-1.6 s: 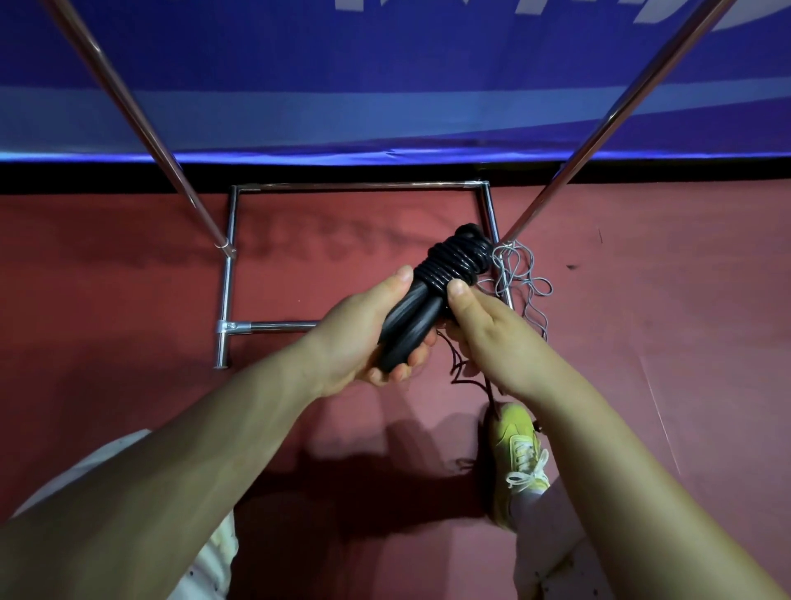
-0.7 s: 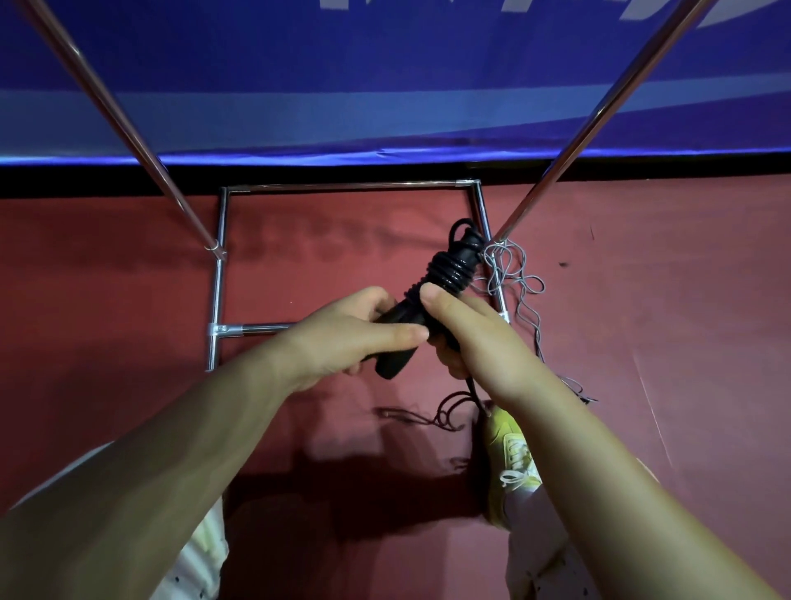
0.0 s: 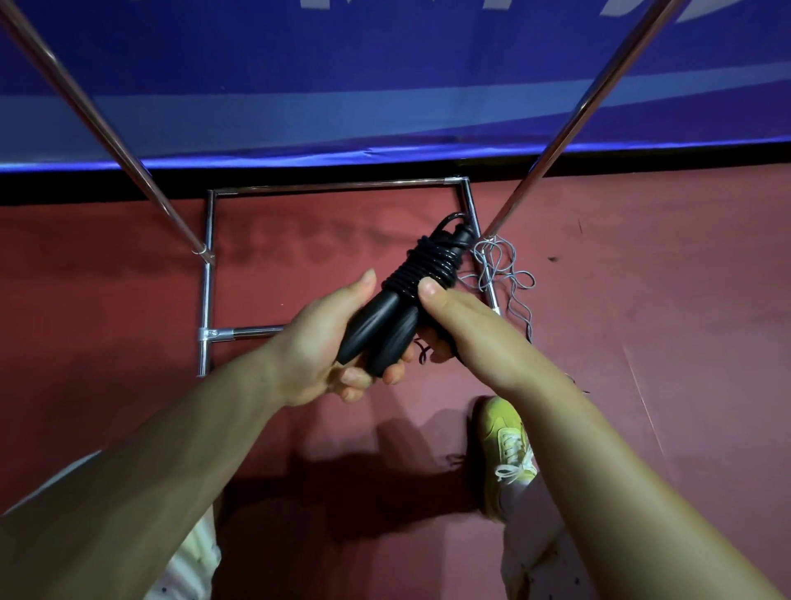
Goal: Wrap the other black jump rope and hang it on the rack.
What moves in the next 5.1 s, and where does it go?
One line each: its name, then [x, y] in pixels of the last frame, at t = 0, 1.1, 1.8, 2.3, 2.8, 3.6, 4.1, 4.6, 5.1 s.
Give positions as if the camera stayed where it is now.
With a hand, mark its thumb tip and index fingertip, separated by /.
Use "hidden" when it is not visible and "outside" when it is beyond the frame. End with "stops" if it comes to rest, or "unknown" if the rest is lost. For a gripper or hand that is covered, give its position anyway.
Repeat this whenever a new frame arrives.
black jump rope with thick handles: [413, 287] [404, 269] [408, 269] [419, 284] [404, 279] [394, 266] [392, 264] [427, 274] [426, 278]
left hand: [374, 272]/[414, 358] [368, 254]/[412, 331] [406, 313]/[398, 298] [384, 260]/[436, 364] [379, 258]/[405, 343] [351, 254]/[381, 297] [352, 245]/[390, 289] [406, 320]/[388, 278] [401, 316]/[404, 251]
right hand: [413, 280]/[405, 336] [400, 301]/[430, 317] [397, 290]/[389, 306] [422, 267]/[398, 325] [416, 260]/[408, 328] [399, 305]/[415, 326] [401, 303]/[392, 313] [407, 278]/[397, 304] [397, 290]/[391, 328]

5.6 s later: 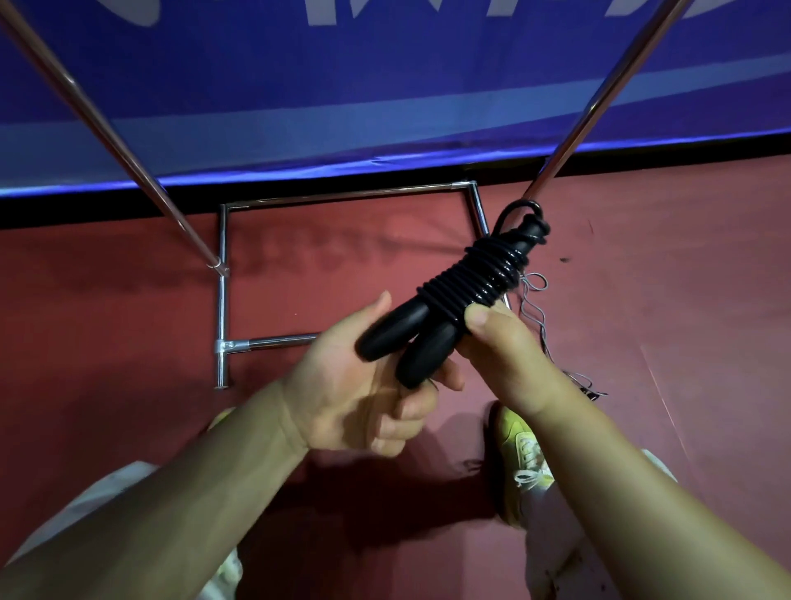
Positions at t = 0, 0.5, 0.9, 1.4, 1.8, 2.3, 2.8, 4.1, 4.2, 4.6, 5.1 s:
black jump rope with thick handles: [457, 289] [423, 289] [412, 315] [452, 360] [438, 331] [420, 347] [408, 334] [412, 343] [409, 341] [420, 361] [411, 372]
left hand: [406, 290]/[466, 384] [385, 285]/[425, 359] [373, 308]/[416, 384] [404, 385]/[407, 400] [394, 338]/[442, 405] [374, 326]/[420, 427] [391, 347]/[366, 386] [385, 337]/[406, 404] [382, 343]/[400, 398] [420, 418]/[399, 392] [374, 343]/[413, 440]
right hand: [450, 315]/[420, 336] [427, 310]/[413, 336] [414, 325]/[425, 368] [431, 364]/[403, 423] [436, 347]/[416, 370] [419, 359]/[416, 403] [405, 340]/[424, 409] [422, 341]/[416, 409] [418, 341]/[411, 410] [404, 367]/[427, 394] [415, 378]/[416, 423]

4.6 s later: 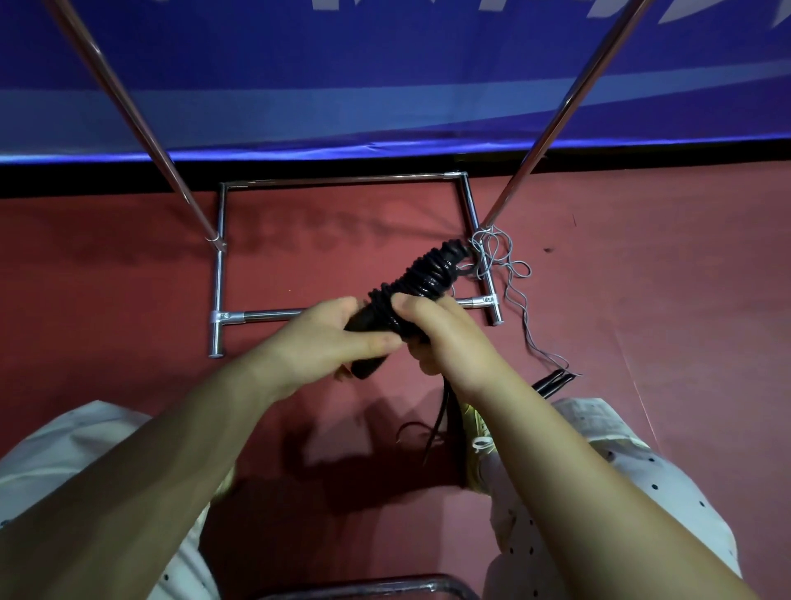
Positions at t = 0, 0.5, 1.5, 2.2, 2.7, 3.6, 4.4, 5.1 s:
black jump rope with thick handles: [403, 297] [395, 307] [395, 308] [383, 308] [382, 305] [386, 325] [328, 276] [366, 310]
left hand: [400, 340]/[385, 333] [363, 279]/[395, 365] [360, 280]/[424, 370] [382, 307]/[367, 348] [394, 335]/[354, 298] [388, 329]/[390, 337] [314, 253]/[359, 290] [374, 316]/[378, 308]
right hand: [389, 300]/[408, 322] [397, 308]/[398, 356] [400, 313]/[401, 340] [392, 297]/[396, 351] [392, 291]/[396, 324] [382, 338]/[400, 348] [423, 320]/[446, 334] [448, 282]/[419, 268]

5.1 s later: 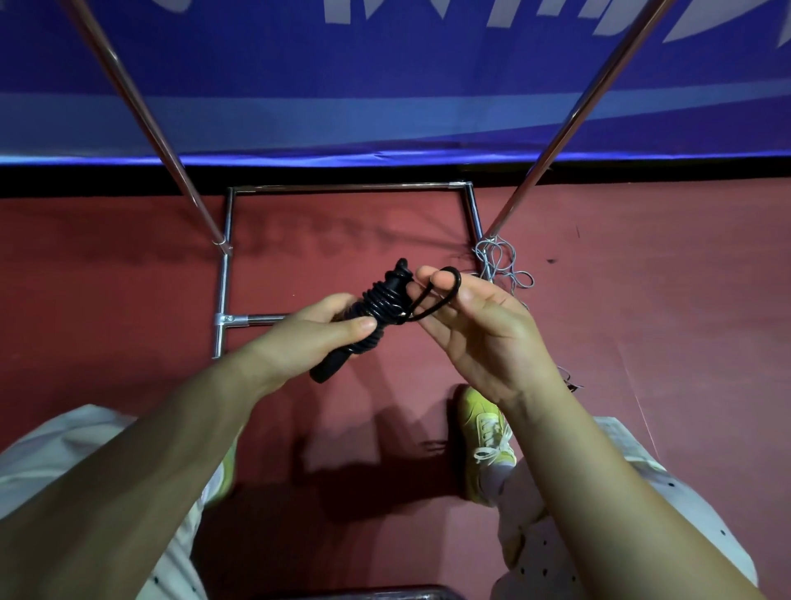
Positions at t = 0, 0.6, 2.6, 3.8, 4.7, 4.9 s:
black jump rope with thick handles: [370, 318] [369, 342] [371, 360] [387, 398] [472, 92] outside
left hand: [377, 324]/[381, 315] [392, 319]/[393, 329] [375, 348]/[417, 293] [400, 379]/[435, 347] outside/[559, 56] unknown
right hand: [451, 292]/[424, 278] [445, 284]/[432, 288] [433, 289]/[397, 294] [422, 270]/[431, 291] outside unknown

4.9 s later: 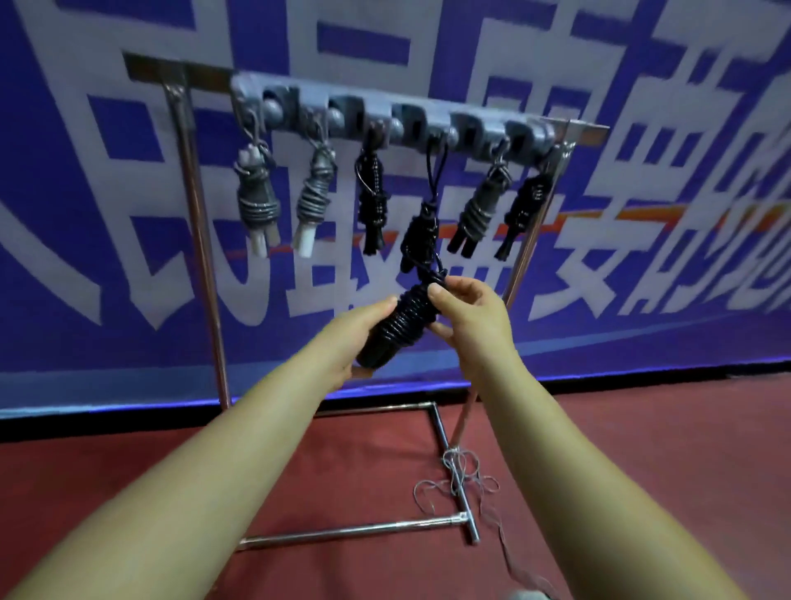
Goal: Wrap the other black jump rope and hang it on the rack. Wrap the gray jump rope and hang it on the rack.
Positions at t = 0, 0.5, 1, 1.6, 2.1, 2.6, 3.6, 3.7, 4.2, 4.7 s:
black jump rope with thick handles: [403, 322] [420, 202] [423, 226] [435, 225] hidden hidden hidden hidden hidden hidden
gray jump rope with slim black handles: [472, 492] [472, 492] [472, 492] [472, 492] [472, 492] [518, 574] [458, 547] [447, 552] [429, 533] [424, 516]
left hand: [397, 297]/[407, 318] [406, 168]/[415, 193] [413, 193]/[419, 209] [484, 400]/[479, 404] [503, 524]/[507, 539] [474, 566]/[479, 581] [487, 537]/[489, 533] [480, 550]/[481, 541] [456, 499]/[463, 519] [441, 499]/[454, 521]
right hand: [429, 287]/[439, 283] [452, 150]/[459, 154] [444, 177]/[447, 189] [511, 396]/[513, 398] [538, 563]/[541, 573] [529, 592]/[543, 587] [512, 474]/[508, 490] [505, 473]/[499, 491] [468, 479]/[479, 498] [458, 453]/[449, 465]

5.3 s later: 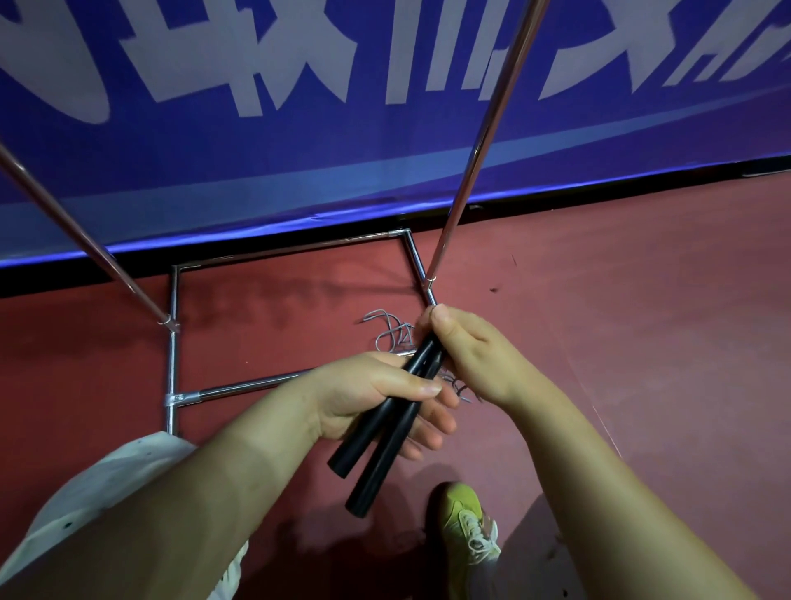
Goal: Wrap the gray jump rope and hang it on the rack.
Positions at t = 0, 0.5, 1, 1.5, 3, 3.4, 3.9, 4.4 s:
gray jump rope with slim black handles: [395, 412] [373, 380] [347, 338] [406, 409] [333, 401] [341, 410] [378, 379] [417, 383]
left hand: [450, 404]/[452, 406] [417, 342]/[426, 358] [381, 294]/[404, 289] [454, 415]/[486, 410] [354, 363]/[370, 360] [360, 365]/[373, 367] [411, 333]/[414, 345] [438, 380]/[427, 397]
right hand: [423, 304]/[426, 350] [462, 301]/[455, 357] [413, 341]/[396, 337] [413, 338]/[441, 338] [374, 346]/[378, 395] [375, 344]/[398, 395] [425, 327]/[444, 396] [473, 382]/[480, 396]

